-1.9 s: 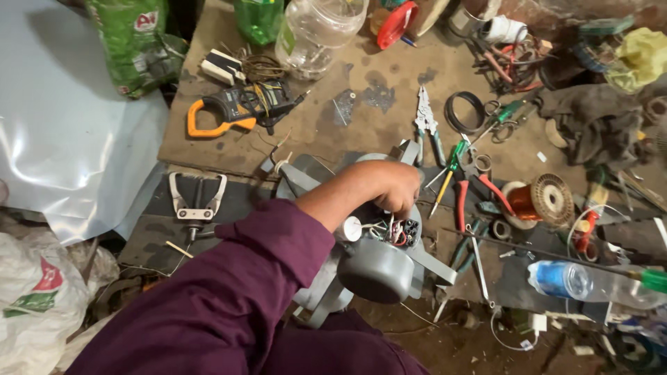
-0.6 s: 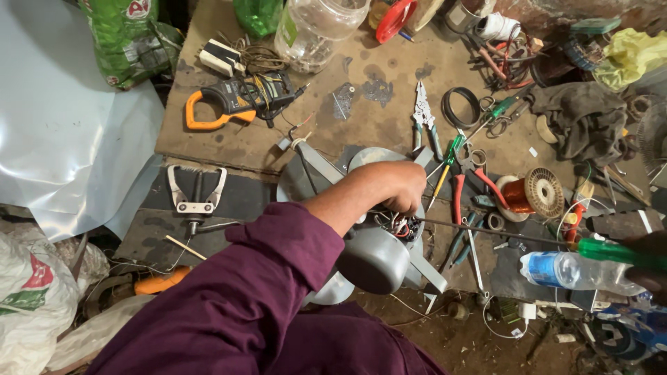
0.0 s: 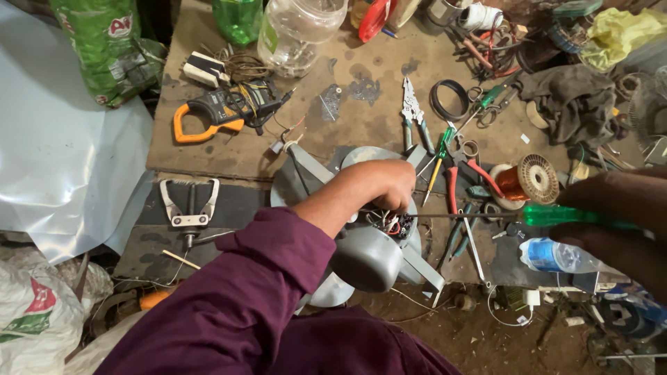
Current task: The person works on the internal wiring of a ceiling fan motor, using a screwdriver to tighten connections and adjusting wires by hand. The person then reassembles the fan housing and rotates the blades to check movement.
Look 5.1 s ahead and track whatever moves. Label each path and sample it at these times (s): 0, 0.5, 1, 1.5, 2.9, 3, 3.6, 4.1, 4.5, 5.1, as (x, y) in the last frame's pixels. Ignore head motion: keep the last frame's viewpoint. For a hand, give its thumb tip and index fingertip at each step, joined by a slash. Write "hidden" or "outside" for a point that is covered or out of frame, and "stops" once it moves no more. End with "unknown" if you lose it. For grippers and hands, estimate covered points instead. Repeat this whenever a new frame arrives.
long green-handled screwdriver: (511, 216) (503, 211) (510, 213) (492, 213) (511, 212) (510, 213) (513, 210) (512, 226) (525, 245) (522, 264)
right hand: (576, 229)/(567, 196) (560, 233)/(567, 195) (549, 239)/(566, 205) (555, 237)/(561, 194) (553, 226)/(577, 198) (555, 223)/(579, 189) (553, 224)/(576, 200) (564, 241)/(574, 218) (594, 269)/(602, 259) (574, 283)/(580, 272)

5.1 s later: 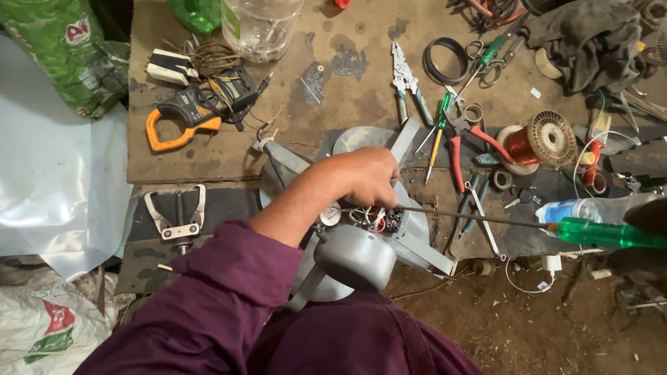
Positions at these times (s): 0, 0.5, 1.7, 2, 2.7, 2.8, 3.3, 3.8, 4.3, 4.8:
long green-handled screwdriver: (537, 226) (505, 224) (515, 214) (492, 225) (499, 204) (497, 208) (504, 202) (504, 204) (509, 197) (498, 199)
grey fan motor with blades and brackets: (365, 219) (367, 220) (366, 219) (368, 220) (371, 217) (376, 219) (381, 221) (380, 222) (385, 215) (383, 215)
left hand: (385, 201)/(377, 193) (386, 204)/(380, 197) (384, 204)/(380, 193) (382, 202)/(379, 194) (376, 198)/(380, 186) (381, 202)/(385, 183) (379, 203)/(389, 192) (379, 216)/(383, 202) (381, 204)/(386, 199) (384, 199)/(389, 199)
right hand: (596, 241)/(603, 228) (581, 246)/(584, 234) (567, 245)/(579, 199) (563, 266)/(550, 226) (537, 241)/(536, 182) (543, 238)/(535, 191) (550, 221)/(550, 182) (537, 224)/(543, 177) (547, 219)/(536, 174) (537, 231)/(531, 178)

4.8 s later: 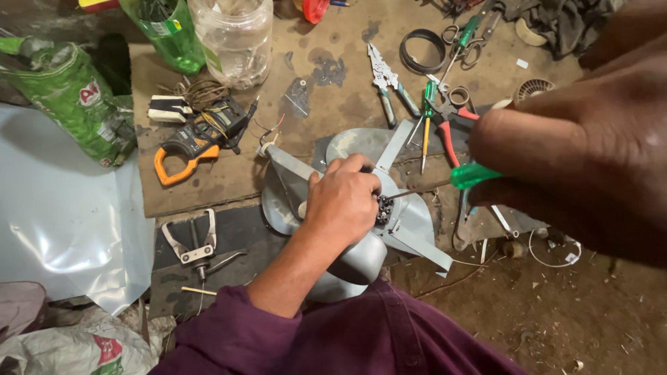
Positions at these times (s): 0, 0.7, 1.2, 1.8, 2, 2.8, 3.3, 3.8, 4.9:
long green-handled screwdriver: (446, 182) (450, 176) (442, 181) (474, 180) (527, 115) (431, 179) (432, 180) (412, 150) (412, 150)
grey fan motor with blades and brackets: (369, 214) (369, 213) (367, 213) (371, 220) (356, 215) (356, 211) (354, 213) (360, 219) (383, 241)
white cylindrical capacitor: (303, 210) (303, 210) (303, 210) hidden hidden (311, 208) (313, 203) (316, 206) (315, 228)
left hand: (369, 198)/(375, 196) (368, 197)/(376, 195) (366, 198)/(373, 196) (372, 200)/(369, 192) (323, 182)/(317, 169) (292, 211)/(253, 204) (279, 199)/(283, 203) (285, 208)/(277, 192) (302, 204)/(284, 192)
right hand: (489, 207)/(474, 156) (490, 199)/(485, 152) (483, 203)/(488, 147) (533, 188)/(537, 147) (601, 126)/(588, 126) (458, 191)/(459, 173) (447, 195)/(445, 177) (418, 194)/(409, 177) (354, 206)/(329, 194)

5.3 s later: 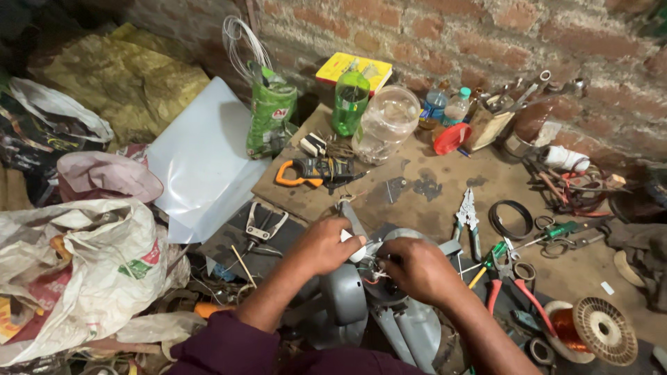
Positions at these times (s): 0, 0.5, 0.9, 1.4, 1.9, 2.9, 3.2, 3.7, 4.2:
white cylindrical capacitor: (353, 247) (373, 250) (368, 226) (349, 232) (352, 254) (358, 254) (373, 257) (404, 255) (409, 254)
left hand: (360, 239)/(351, 235) (370, 219)/(361, 228) (355, 281)/(354, 266) (348, 262)/(345, 243) (342, 252)/(340, 236) (344, 247)/(339, 241) (353, 255)/(351, 248) (376, 271)/(377, 252) (380, 263)/(381, 250)
right hand: (382, 268)/(387, 256) (377, 266)/(380, 241) (369, 241)/(370, 210) (346, 235)/(353, 221) (349, 235)/(351, 230) (361, 270)/(366, 237) (383, 269)/(395, 246) (402, 262)/(411, 243) (406, 260)/(415, 244)

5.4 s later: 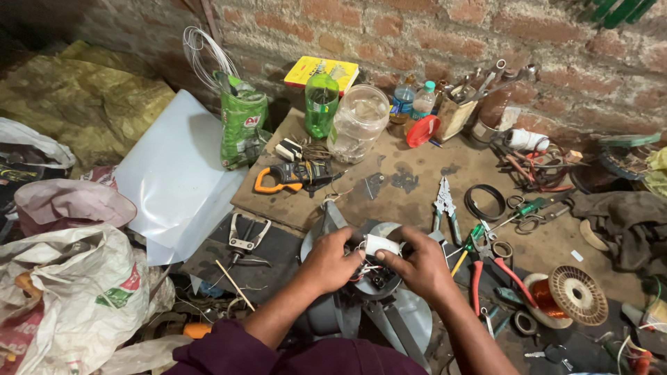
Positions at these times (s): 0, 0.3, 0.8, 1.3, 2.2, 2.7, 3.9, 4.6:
grey fan motor with blades and brackets: (376, 283) (376, 283) (376, 283) (376, 283) (376, 283) (376, 283) (380, 301) (378, 303)
round grey motor cover: (323, 314) (323, 314) (323, 314) (323, 314) (332, 310) (372, 266) (387, 275) (384, 273)
left hand: (362, 251)/(358, 241) (368, 246)/(366, 234) (366, 251)/(365, 238) (363, 254)/(369, 236) (331, 327)/(324, 273) (351, 258)/(343, 255) (355, 301)/(341, 247) (379, 302)/(374, 223)
right hand: (379, 256)/(391, 242) (380, 260)/(389, 241) (388, 260)/(389, 247) (383, 260)/(386, 243) (352, 313)/(355, 304) (395, 234)/(394, 232) (395, 301)/(370, 224) (398, 305)/(383, 229)

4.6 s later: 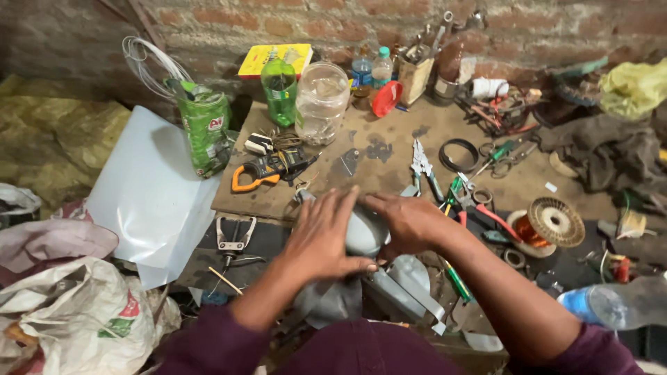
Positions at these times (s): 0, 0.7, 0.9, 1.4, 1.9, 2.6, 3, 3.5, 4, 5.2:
grey fan motor with blades and brackets: (365, 260) (391, 249) (396, 244) (397, 240) (387, 237) stops
round grey motor cover: (361, 229) (380, 232) (385, 228) (380, 223) (352, 212) (353, 216) (356, 213) (356, 213) (355, 210) (362, 208)
white cylindrical capacitor: (363, 215) (363, 215) (363, 215) (363, 215) (363, 215) (361, 215) (372, 208) (370, 202) (369, 195) (379, 206)
left hand: (368, 261)/(349, 189) (364, 267)/(369, 192) (375, 264)/(365, 188) (375, 251)/(360, 184) (352, 218)/(342, 181) (354, 223)/(340, 181) (358, 222)/(343, 179) (360, 221)/(341, 177) (359, 220)/(339, 178) (370, 227)/(351, 172)
right hand: (387, 260)/(360, 193) (403, 280)/(396, 233) (409, 262)/(395, 220) (408, 250)/(388, 215) (408, 258)/(391, 216) (363, 228)/(359, 204) (366, 220)/(366, 201) (369, 221)/(372, 198) (357, 207)/(361, 201) (384, 249)/(396, 210)

